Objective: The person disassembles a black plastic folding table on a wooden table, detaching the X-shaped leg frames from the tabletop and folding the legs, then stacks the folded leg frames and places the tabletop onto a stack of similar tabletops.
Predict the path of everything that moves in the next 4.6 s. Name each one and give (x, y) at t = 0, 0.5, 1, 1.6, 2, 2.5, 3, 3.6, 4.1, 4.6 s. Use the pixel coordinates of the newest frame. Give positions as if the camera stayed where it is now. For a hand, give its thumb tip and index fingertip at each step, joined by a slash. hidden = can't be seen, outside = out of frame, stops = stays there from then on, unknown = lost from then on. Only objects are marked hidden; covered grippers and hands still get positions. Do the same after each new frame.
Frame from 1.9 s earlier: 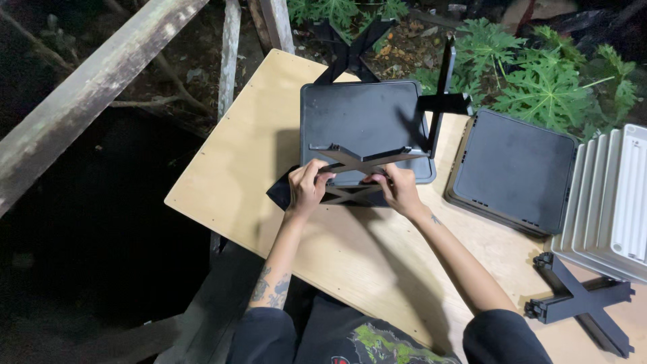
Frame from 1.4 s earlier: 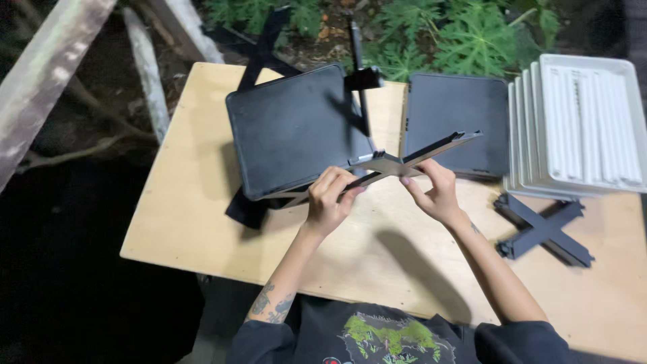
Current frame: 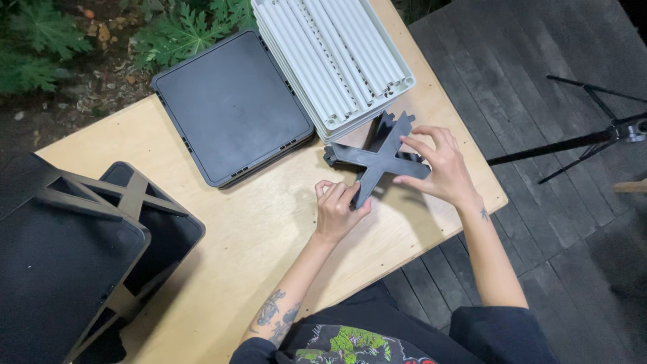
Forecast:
black X-shaped leg frame: (18, 180) (18, 180) (18, 180) (18, 180) (47, 152) (39, 137) outside (355, 197) (378, 163) (379, 158)
left hand: (368, 199)/(358, 184) (377, 196)/(363, 182) (356, 201)/(342, 190) (59, 298)/(41, 298) (175, 200)/(100, 185) (177, 204)/(110, 182) (162, 207)/(105, 190) (344, 228)/(342, 210) (364, 192)/(364, 181) (379, 197)/(357, 185)
right hand: (397, 180)/(403, 144) (398, 174)/(399, 150) (396, 167)/(400, 145) (153, 182)/(143, 158) (94, 146)/(106, 148) (74, 129)/(60, 121) (65, 147)/(18, 110) (373, 206)/(371, 175) (388, 173)/(395, 154) (388, 171)/(396, 151)

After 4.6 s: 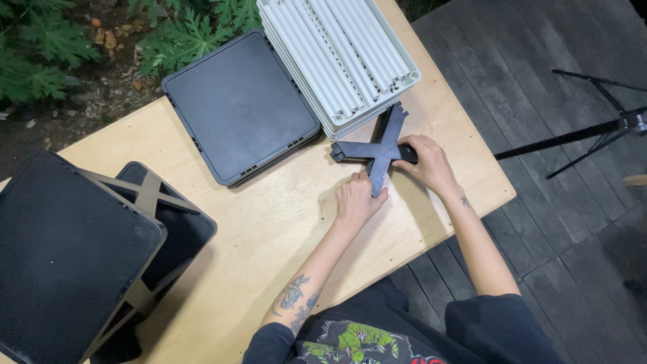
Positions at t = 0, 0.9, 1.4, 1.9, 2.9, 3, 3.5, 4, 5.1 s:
black X-shaped leg frame: (385, 152) (355, 145) (355, 145) (355, 145) (355, 145) (355, 145) (355, 145) (355, 145) hidden
black X-shaped leg frame: outside outside outside outside outside outside outside (325, 161) (384, 147)
left hand: (386, 190)/(363, 179) (281, 207)/(258, 201) outside outside outside outside outside (276, 233)/(264, 199) (378, 191)/(367, 170)
right hand: (394, 164)/(401, 144) (305, 153)/(301, 140) (59, 189)/(50, 185) outside outside outside (4, 159)/(12, 154) (358, 182)/(352, 145) (409, 162)/(406, 140)

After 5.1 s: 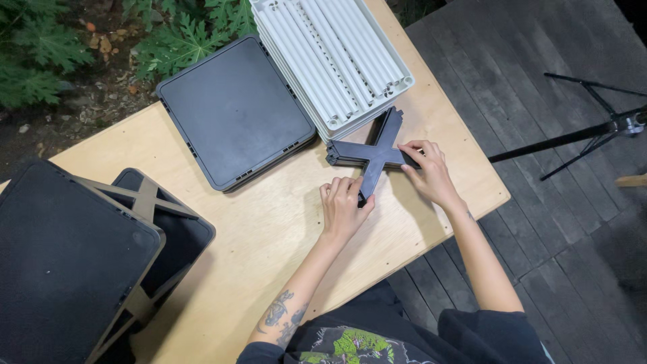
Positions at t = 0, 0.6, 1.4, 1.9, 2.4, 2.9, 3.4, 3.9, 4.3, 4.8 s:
black square plastic tabletop: (56, 271) (56, 271) (55, 249) (53, 254) (86, 253) (112, 257) (110, 260) (116, 258) (140, 273) (128, 259)
black square plastic tabletop: (170, 238) (170, 238) (170, 238) (163, 272) (178, 283) (191, 298) (190, 302) (190, 302) (204, 302) (219, 301)
black X-shaped leg frame: hidden hidden hidden hidden hidden (183, 182) (177, 187) (181, 185) (241, 248) (222, 287)
black X-shaped leg frame: (137, 304) (137, 304) (137, 304) (136, 305) (159, 302) (174, 315) (180, 311) (180, 311) (133, 315) (63, 322)
left hand: (372, 199)/(361, 178) (173, 282)/(172, 279) (98, 318)/(105, 306) outside/(30, 323) (25, 310)/(25, 284) (51, 311)/(51, 284) (55, 312)/(56, 287) (48, 317)/(49, 288) (41, 283)/(58, 250) outside
right hand: (403, 169)/(400, 147) (289, 176)/(284, 173) (157, 187)/(145, 172) (124, 168)/(121, 166) (89, 159)/(93, 170) (142, 149)/(129, 168) (188, 201)/(187, 209) (123, 131)/(134, 141) (96, 188)/(99, 188) (162, 186)/(129, 160)

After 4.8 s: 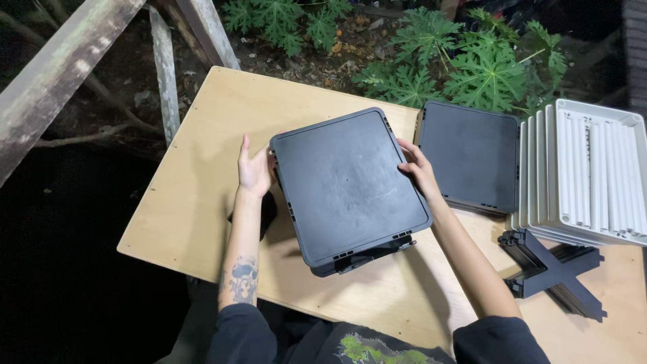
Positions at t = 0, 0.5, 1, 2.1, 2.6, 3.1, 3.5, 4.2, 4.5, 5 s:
black square plastic tabletop: (350, 185) (352, 189) (343, 179) (339, 174) (455, 139) (464, 151) (462, 158) (470, 154) stops
black square plastic tabletop: (349, 261) (340, 263) (337, 216) stops
black X-shaped leg frame: (376, 254) (340, 267) (332, 263) stops
left hand: (245, 131)/(287, 130) (296, 170)/(289, 153) (293, 150)/(291, 132) (279, 154)/(277, 137) (399, 112)/(391, 89) (419, 133)/(412, 112) (420, 145)/(411, 126) (422, 124)/(414, 109) (382, 162)/(389, 148) (378, 239)/(383, 190)
right hand: (399, 164)/(394, 135) (419, 161)/(403, 155) (411, 139)/(396, 143) (408, 181)/(398, 195) (516, 174)/(534, 150) (462, 208)/(501, 169) (461, 211)/(496, 182) (455, 211)/(466, 192) (390, 228)/(397, 207) (386, 187)/(391, 170)

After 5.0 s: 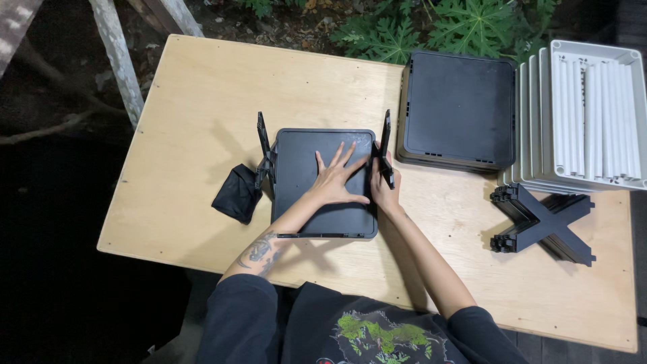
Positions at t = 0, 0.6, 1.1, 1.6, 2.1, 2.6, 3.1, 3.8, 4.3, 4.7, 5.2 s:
black square plastic tabletop: (325, 183) (325, 183) (325, 183) (325, 183) (325, 183) (333, 188) (332, 189) (340, 189) stops
black X-shaped leg frame: (383, 157) (385, 152) (386, 160) (390, 147) (397, 158) (394, 174) (437, 177) (552, 238) (539, 227) (539, 227) (551, 223)
black X-shaped leg frame: (318, 236) (318, 236) (318, 236) (318, 236) (318, 236) (342, 244) (339, 246) (370, 249) stops
black X-shaped leg frame: (267, 160) (267, 160) (267, 160) (267, 160) (267, 160) (277, 167) (274, 173) (283, 172) stops
left hand: (369, 207)/(371, 155) (367, 213)/(370, 159) (364, 211)/(370, 152) (370, 210)/(369, 151) (373, 201)/(379, 141) (383, 197)/(382, 135) (384, 182)/(381, 139) (507, 275)/(501, 230) (502, 256)/(500, 226) (502, 258)/(499, 229) (508, 271)/(508, 238)
right hand: (374, 152)/(378, 133) (376, 151)/(375, 138) (375, 154)/(376, 141) (379, 143)/(375, 136) (382, 154)/(381, 144) (386, 160)/(385, 150) (423, 182)/(441, 152) (544, 255)/(561, 229) (540, 246)/(561, 227) (540, 248)/(562, 234) (548, 239)/(570, 231)

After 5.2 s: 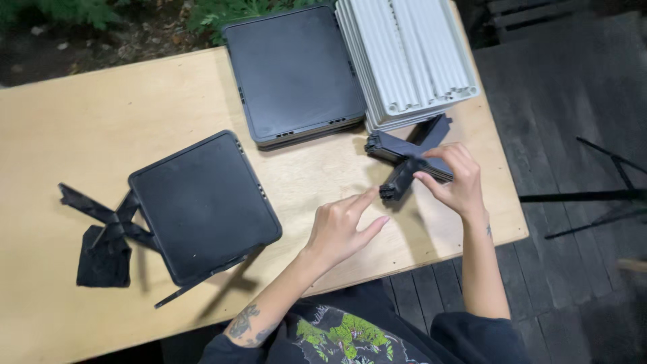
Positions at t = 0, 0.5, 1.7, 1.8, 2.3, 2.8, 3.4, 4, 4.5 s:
black X-shaped leg frame: (207, 276) (196, 278) (204, 263) (203, 264) (201, 279) (195, 287) (212, 268) (215, 271) (218, 237)
left hand: (384, 222)/(375, 188) (190, 289)/(176, 287) (237, 260)/(228, 241) (237, 259)/(228, 242) (250, 269)/(227, 236) (254, 260)/(256, 246) (260, 251)/(261, 244) (220, 265)/(216, 260) (237, 252)/(226, 245)
right hand: (414, 172)/(428, 156) (257, 265)/(243, 240) (241, 251)/(239, 245) (238, 251)/(237, 247) (250, 259)/(241, 245) (266, 250)/(242, 205) (265, 255)/(242, 211) (251, 258)/(239, 251) (286, 214)/(268, 195)

